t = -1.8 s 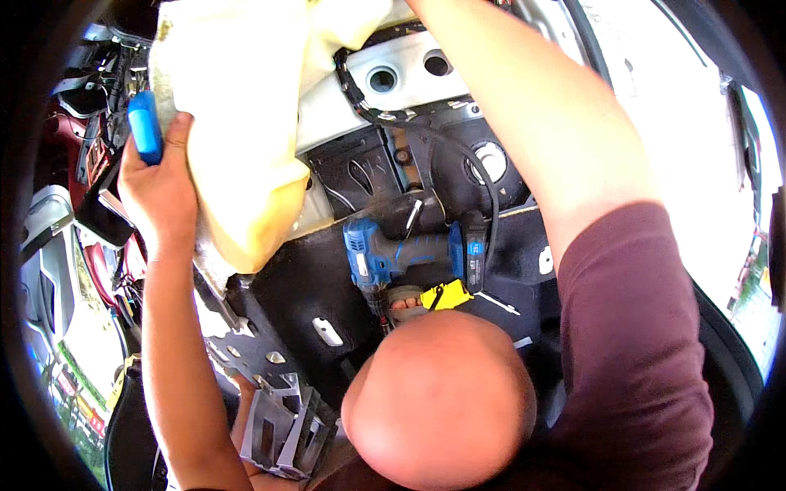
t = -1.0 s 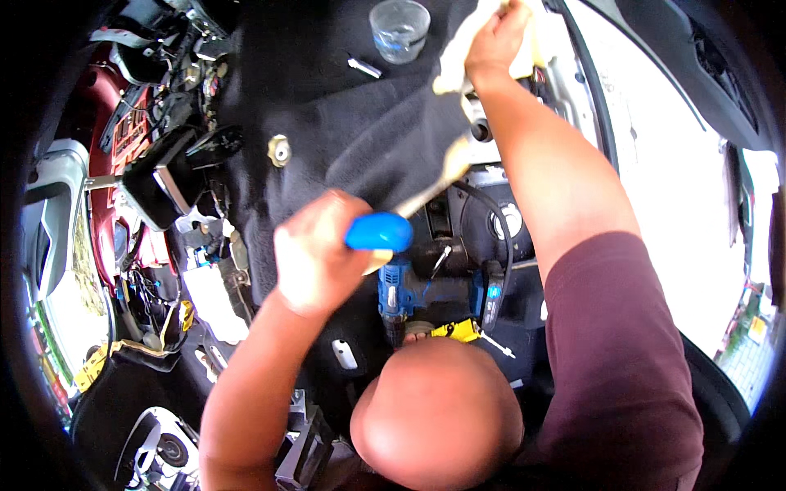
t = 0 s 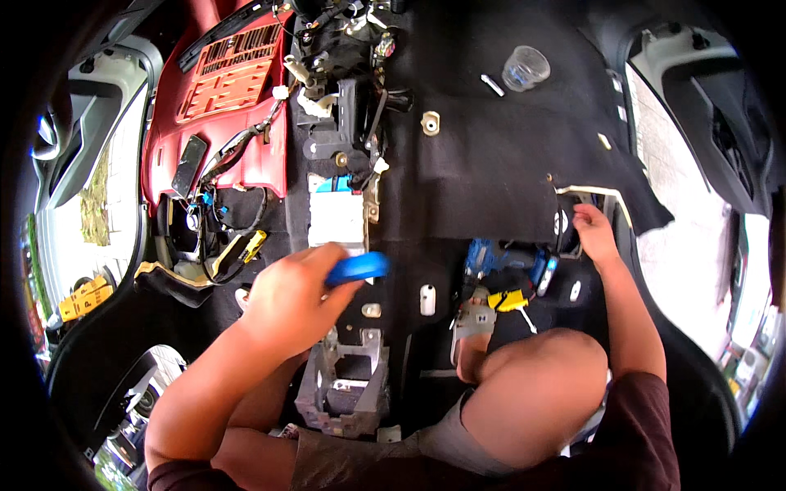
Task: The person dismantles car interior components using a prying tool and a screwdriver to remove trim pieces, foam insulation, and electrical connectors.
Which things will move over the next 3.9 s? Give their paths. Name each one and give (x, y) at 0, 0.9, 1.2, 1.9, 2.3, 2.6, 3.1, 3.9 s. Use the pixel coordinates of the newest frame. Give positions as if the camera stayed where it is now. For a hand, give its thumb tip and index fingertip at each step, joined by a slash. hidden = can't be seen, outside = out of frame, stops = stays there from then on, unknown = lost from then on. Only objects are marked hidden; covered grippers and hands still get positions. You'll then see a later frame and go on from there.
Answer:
blue-handled trim pry tool: (344, 271) (286, 394) (257, 390) (236, 372) (253, 393) (251, 406) (239, 391) (247, 367)
large black foam-backed carpet with cutouts: (430, 338) (430, 338) (430, 338) (430, 338) (513, 352) (519, 359) (513, 355) (506, 339)
left hand: (350, 283)/(338, 267) (289, 405)/(282, 391) (265, 400)/(262, 387) (247, 381)/(238, 368) (263, 401)/(256, 392) (264, 413)/(257, 405) (251, 396)/(245, 387) (259, 374)/(251, 362)
right hand: (577, 219)/(576, 208) (503, 413)/(507, 400) (508, 415)/(513, 405) (550, 379)/(566, 374) (552, 377)/(564, 376) (543, 386)/(547, 379) (524, 398)/(525, 392) (549, 324)/(571, 328)

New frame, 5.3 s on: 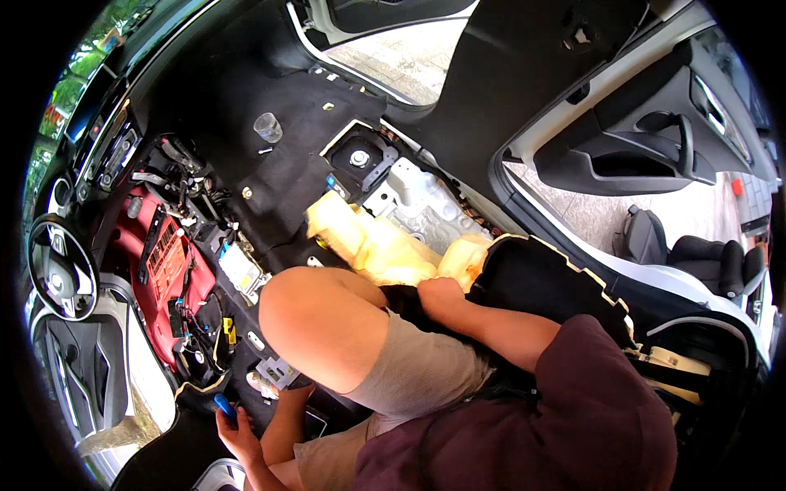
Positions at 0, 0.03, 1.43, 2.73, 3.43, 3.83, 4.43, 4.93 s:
blue-handled trim pry tool: (226, 410) (226, 409) (218, 343) (210, 383) (236, 318) (231, 230) (234, 166) (242, 165)
large black foam-backed carpet with cutouts: (411, 270) (412, 271) (414, 254) (349, 299) stops
left hand: (237, 408)/(231, 404) (237, 407)/(232, 404) (233, 343)/(224, 334) (213, 378)/(198, 367) (235, 362)/(223, 347) (240, 360)/(236, 352) (257, 357)/(254, 348) (269, 319)/(260, 310)
right hand: (428, 296)/(429, 298) (427, 297)/(428, 298) (444, 238)/(453, 209) (311, 196)/(305, 191) (232, 292)/(244, 294) (246, 205)/(251, 218) (226, 174)/(240, 186) (219, 161)/(230, 172)

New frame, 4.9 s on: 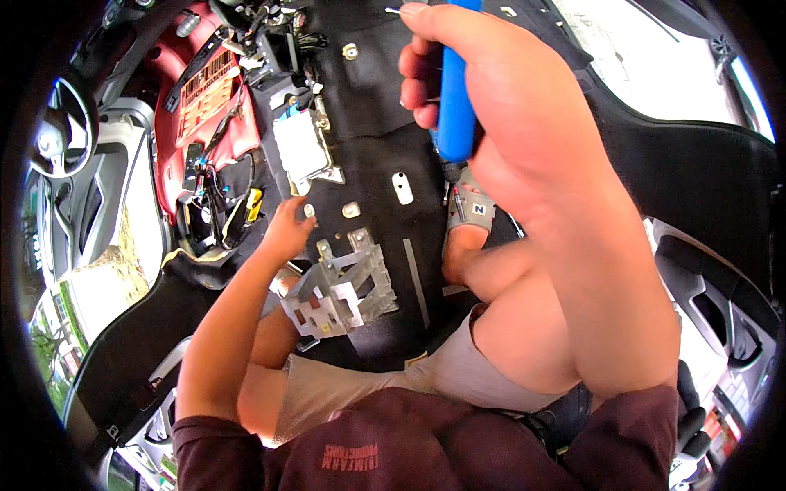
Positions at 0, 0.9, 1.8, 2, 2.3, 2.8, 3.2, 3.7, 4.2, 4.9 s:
blue-handled trim pry tool: (459, 55) (408, 14) (373, 166) (367, 149) (362, 133) (366, 106) (362, 128) (404, 145) (408, 118) (392, 140)
left hand: (311, 221)/(302, 202) (315, 226)/(309, 198) (376, 221)/(359, 199) (374, 215)/(358, 194) (376, 201)/(353, 181) (385, 175)/(358, 172) (384, 189)/(371, 179) (366, 200)/(352, 182) (370, 225)/(373, 190) (283, 202)/(269, 182)
right hand: (401, 10)/(413, 50) outside/(357, 17) (375, 173)/(372, 160) (365, 151)/(366, 144) (372, 136)/(374, 144) (370, 114)/(376, 104) (372, 131)/(376, 120) (411, 148)/(420, 144) (396, 128)/(409, 128) (393, 147)/(381, 144)

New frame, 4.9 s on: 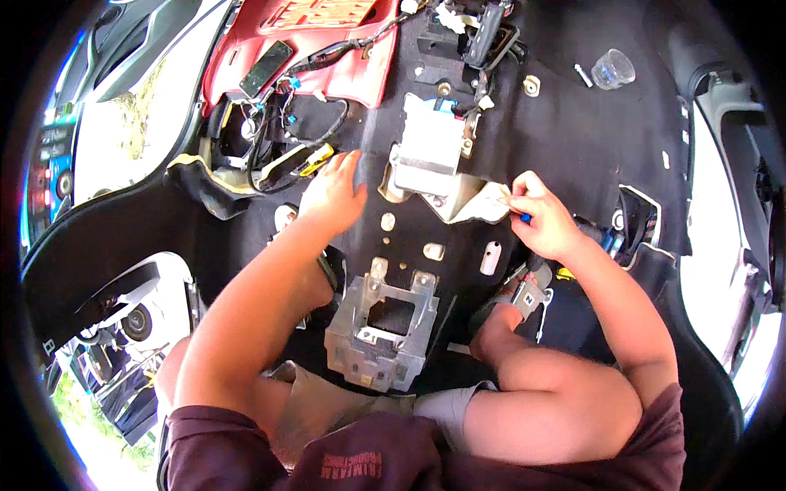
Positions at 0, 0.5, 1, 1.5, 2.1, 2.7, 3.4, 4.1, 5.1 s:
blue-handled trim pry tool: (519, 214) (525, 205) (479, 157) (472, 165) (487, 172) (520, 163) (548, 116) (567, 109) (554, 113)
large black foam-backed carpet with cutouts: (464, 285) (468, 280) (470, 280) (471, 281) (471, 294) (479, 284) (500, 266) (506, 217) (506, 217)
left hand: (361, 186)/(356, 152) (389, 175)/(363, 129) (429, 214)/(437, 185) (483, 209)/(464, 175) (482, 225)/(487, 193) (485, 224)/(498, 195) (524, 191)/(500, 140) (526, 180)/(514, 160) (549, 138)/(545, 117)
right hand: (515, 219)/(507, 208) (503, 195)/(501, 202) (481, 178)/(480, 134) (480, 179)/(475, 144) (483, 186)/(488, 154) (502, 168)/(512, 148) (540, 117)/(540, 113) (570, 116)/(570, 107) (560, 125)/(561, 114)

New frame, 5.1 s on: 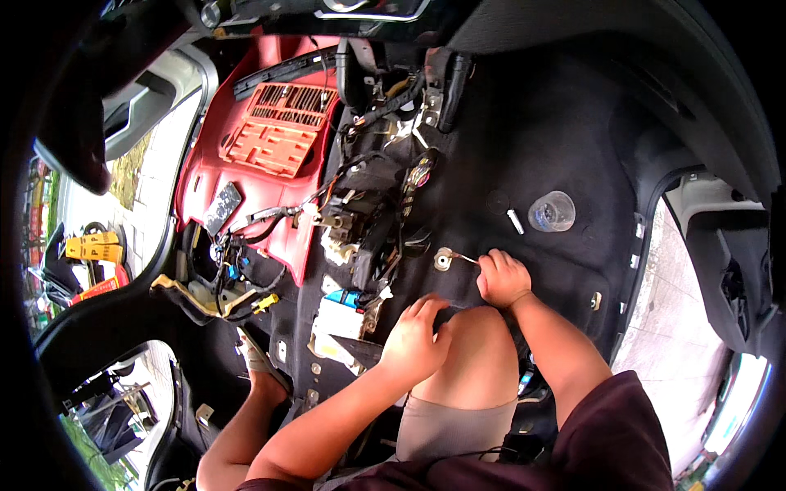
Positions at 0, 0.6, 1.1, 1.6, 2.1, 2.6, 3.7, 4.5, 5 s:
blue-handled trim pry tool: (478, 263) (467, 267) (465, 267) (468, 253) (465, 219) (461, 217) (447, 209) (451, 209) (465, 216)
black foam-backed carpet with round mat fasteners: (528, 221) (528, 221) (528, 221) (522, 212) (518, 205) (522, 196) (505, 192) (513, 198) (509, 197)
left hand: (442, 324)/(443, 302) (431, 146)/(406, 123) (447, 159)/(432, 135) (435, 166)/(429, 129) (421, 159)/(425, 131) (438, 143)/(422, 129) (430, 145)/(402, 125) (438, 169)/(415, 124) (418, 104)/(395, 90)
right hand: (483, 274)/(485, 264) (475, 276)/(476, 266) (472, 276)/(475, 268) (472, 264)/(470, 258) (463, 229)/(461, 221) (464, 229)/(460, 220) (450, 225)/(445, 218) (454, 225)/(449, 217) (465, 225)/(466, 215)

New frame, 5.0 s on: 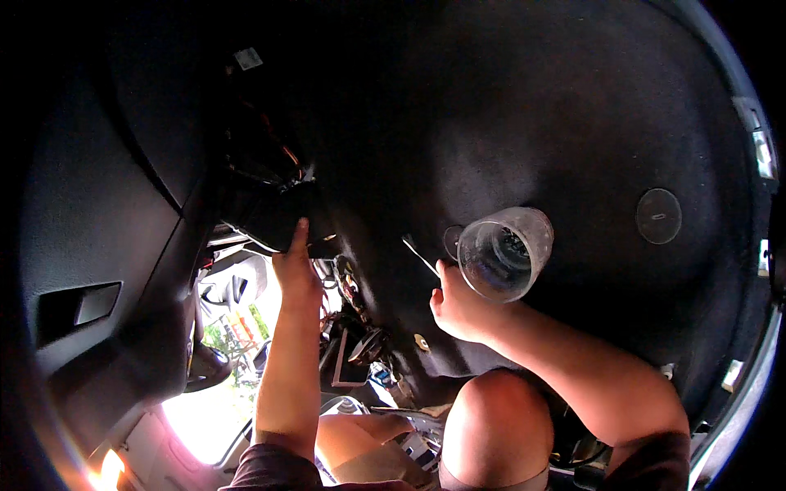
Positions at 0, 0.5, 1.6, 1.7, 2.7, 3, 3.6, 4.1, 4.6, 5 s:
left hand: (304, 223)/(295, 216) (302, 222)/(297, 220) (316, 226)/(305, 219) (317, 226)/(305, 219) (324, 230)/(310, 220) (299, 231)/(286, 214) (295, 73)/(277, 64) (283, 59)/(272, 55) (283, 33)/(269, 34) (278, 27)/(262, 35)
right hand: (437, 291)/(444, 268) (441, 291)/(450, 273) (440, 292)/(448, 263) (440, 292)/(447, 263) (438, 310)/(442, 272) (438, 305)/(443, 264) (438, 328)/(440, 283) (440, 321)/(442, 279) stops

